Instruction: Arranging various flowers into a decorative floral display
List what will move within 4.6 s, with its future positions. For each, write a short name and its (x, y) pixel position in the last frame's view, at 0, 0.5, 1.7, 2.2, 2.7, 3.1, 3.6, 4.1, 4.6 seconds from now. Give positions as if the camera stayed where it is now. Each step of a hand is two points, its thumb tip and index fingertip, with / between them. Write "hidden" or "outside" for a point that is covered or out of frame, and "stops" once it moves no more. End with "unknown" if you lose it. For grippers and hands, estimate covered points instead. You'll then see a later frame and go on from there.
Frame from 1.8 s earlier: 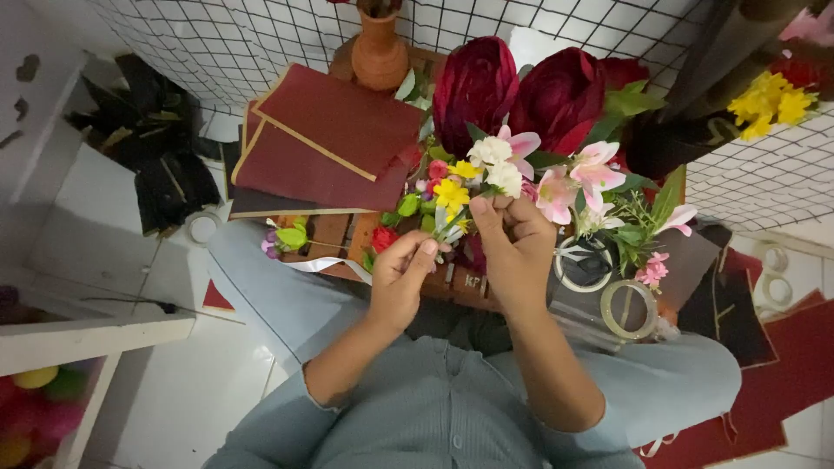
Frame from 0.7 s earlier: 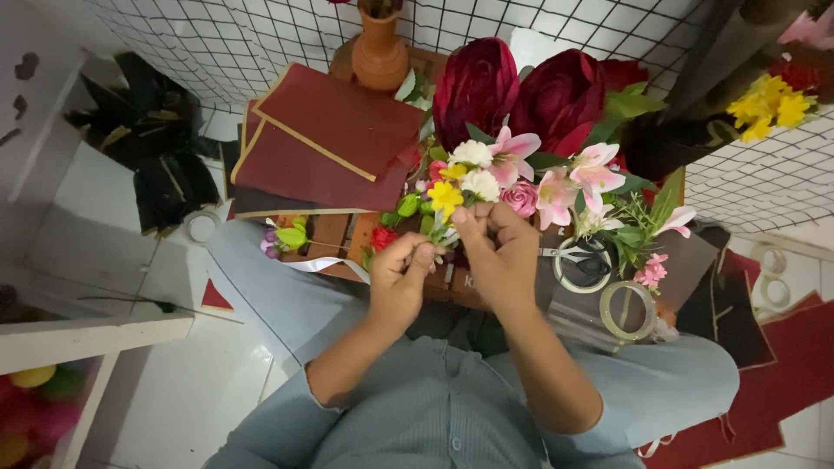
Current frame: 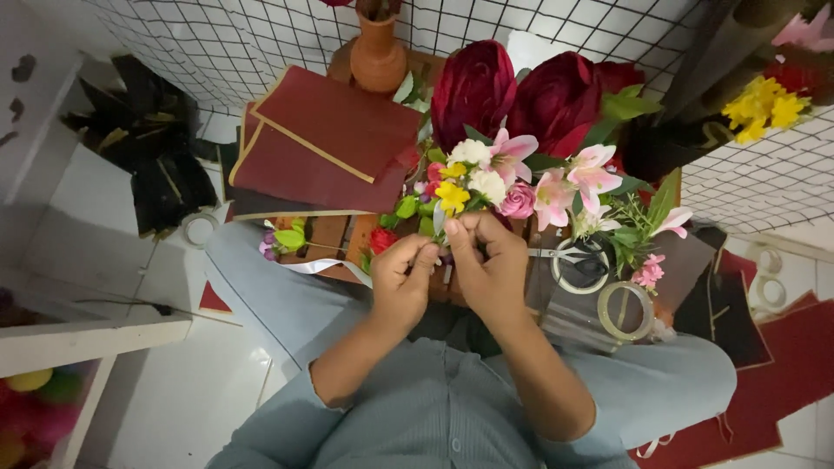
sprig of small white and yellow artificial flowers: (460, 197) (466, 205) (450, 221) (444, 207) (433, 201) (437, 198) (441, 198) (452, 198) (455, 199)
left hand: (436, 242)/(446, 256) (439, 245)/(447, 264) (428, 248)/(433, 240) (421, 244)/(422, 247) (416, 240)/(417, 241) (423, 241)/(424, 243) (423, 237)/(422, 239) (431, 241)/(432, 240) (433, 242)/(435, 242)
right hand: (452, 223)/(446, 240) (454, 246)/(453, 248) (438, 247)/(462, 269) (476, 231)/(464, 214) (469, 233)/(453, 214) (454, 230)/(452, 220) (464, 222)/(465, 208) (452, 228)/(460, 217) (457, 226)/(459, 227)

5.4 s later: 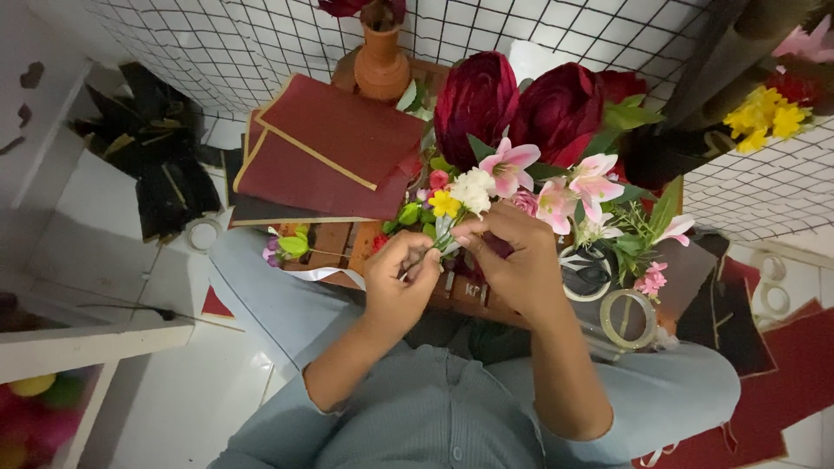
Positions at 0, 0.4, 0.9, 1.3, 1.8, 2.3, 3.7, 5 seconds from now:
sprig of small white and yellow artificial flowers: (455, 208) (452, 206) (451, 202) (463, 207) (420, 196) (425, 220) (426, 209) (413, 201)
left hand: (435, 251)/(436, 250) (436, 247)/(437, 244) (428, 244)/(433, 245) (433, 249)/(438, 245) (410, 233)/(409, 230) (412, 238)/(411, 236) (419, 241)/(420, 224) (416, 224)/(409, 230)
right hand: (457, 234)/(457, 236) (454, 240)/(453, 233) (440, 236)/(446, 227) (447, 238)/(447, 236) (470, 249)/(471, 240) (409, 257)/(406, 256) (411, 262)/(409, 272) (430, 255)/(418, 267)

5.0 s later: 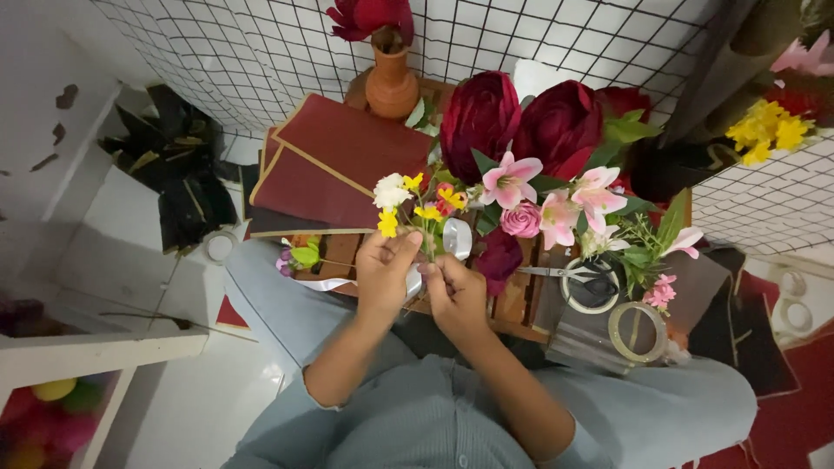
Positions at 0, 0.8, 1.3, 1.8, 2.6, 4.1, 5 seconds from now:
sprig of small white and yellow artificial flowers: (414, 212) (418, 221) (413, 217) (413, 221) (423, 221) (432, 241) (432, 246)
left hand: (417, 234)/(411, 240) (424, 247)/(424, 258) (426, 240)/(421, 250) (428, 253)/(427, 256) (431, 270)/(434, 271) (411, 261)/(415, 250) (411, 269)/(411, 265)
right hand: (431, 264)/(419, 276) (433, 271)/(417, 283) (435, 269)/(418, 274) (435, 265)/(421, 275) (447, 269)/(422, 273) (507, 235)/(483, 213) (466, 248)/(457, 261)

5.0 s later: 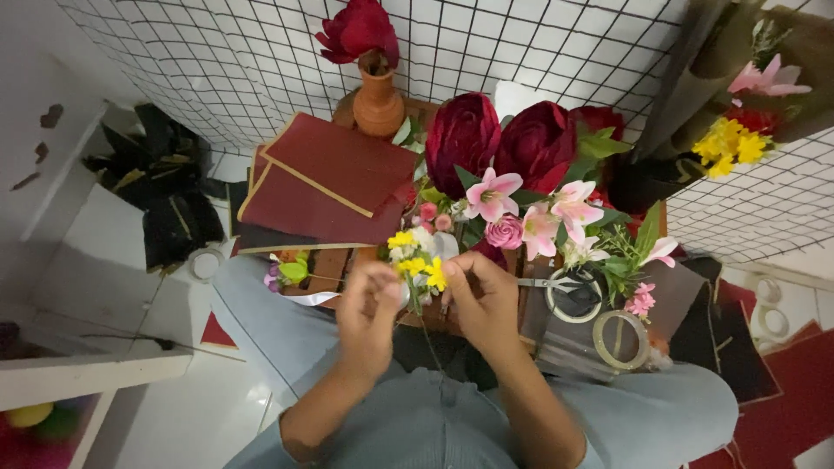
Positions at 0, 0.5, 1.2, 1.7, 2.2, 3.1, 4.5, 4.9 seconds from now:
left hand: (398, 283)/(398, 279) (417, 278)/(420, 276) (416, 280)/(422, 275) (418, 279)/(423, 274) (409, 269)/(414, 267) (413, 278)/(418, 274) (417, 283)/(416, 276) (423, 290)/(420, 286)
right hand: (450, 262)/(442, 275) (439, 274)/(429, 282) (460, 261)/(437, 276) (454, 261)/(435, 281) (430, 279)/(430, 256) (447, 270)/(431, 273) (417, 283)/(418, 277) (448, 267)/(435, 292)

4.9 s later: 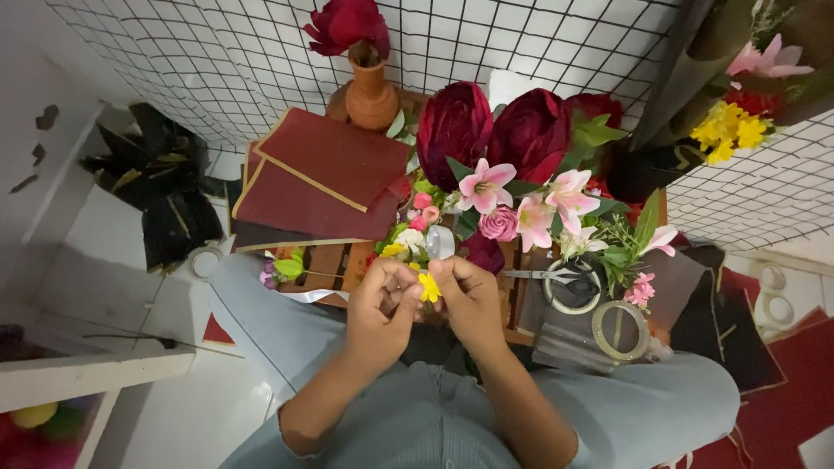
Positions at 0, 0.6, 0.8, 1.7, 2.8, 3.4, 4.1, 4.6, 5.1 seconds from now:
sprig of small white and yellow artificial flowers: (414, 263) (406, 254) (407, 257) (410, 260) (405, 263) (405, 262) (400, 264) (409, 279) (413, 269)
left hand: (416, 285)/(413, 281) (401, 275)/(397, 273) (407, 276)/(405, 273) (412, 278)/(410, 267) (408, 276)/(411, 277) (408, 275)/(412, 278) (390, 269)/(402, 282) (398, 265)/(398, 272) (408, 278)/(406, 286)
right hand: (442, 261)/(430, 286) (410, 288)/(415, 264) (419, 283)/(420, 266) (433, 264)/(427, 280) (439, 260)/(424, 275) (427, 269)/(420, 281) (405, 289)/(400, 262) (414, 289)/(412, 253) (416, 285)/(416, 249)

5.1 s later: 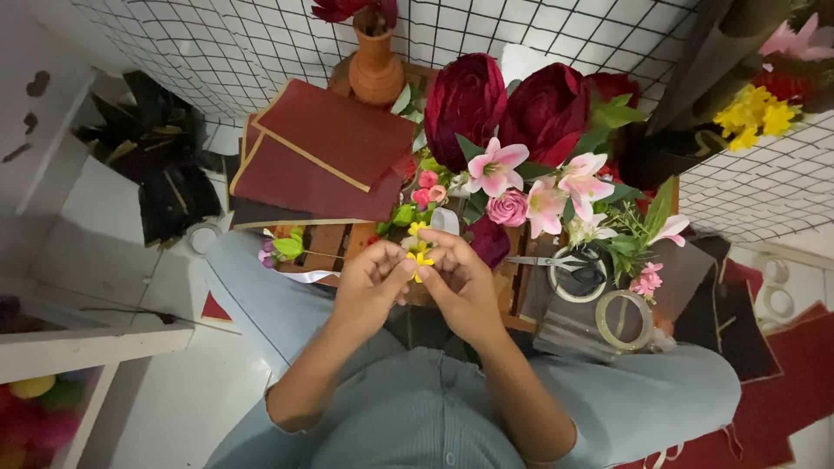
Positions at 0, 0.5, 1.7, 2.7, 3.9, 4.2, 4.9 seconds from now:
right hand: (420, 268)/(421, 230) (420, 268)/(422, 233) (433, 256)/(434, 236) (425, 263)/(433, 237) (420, 263)/(426, 243) (432, 254)/(432, 257) (431, 254)/(429, 259)

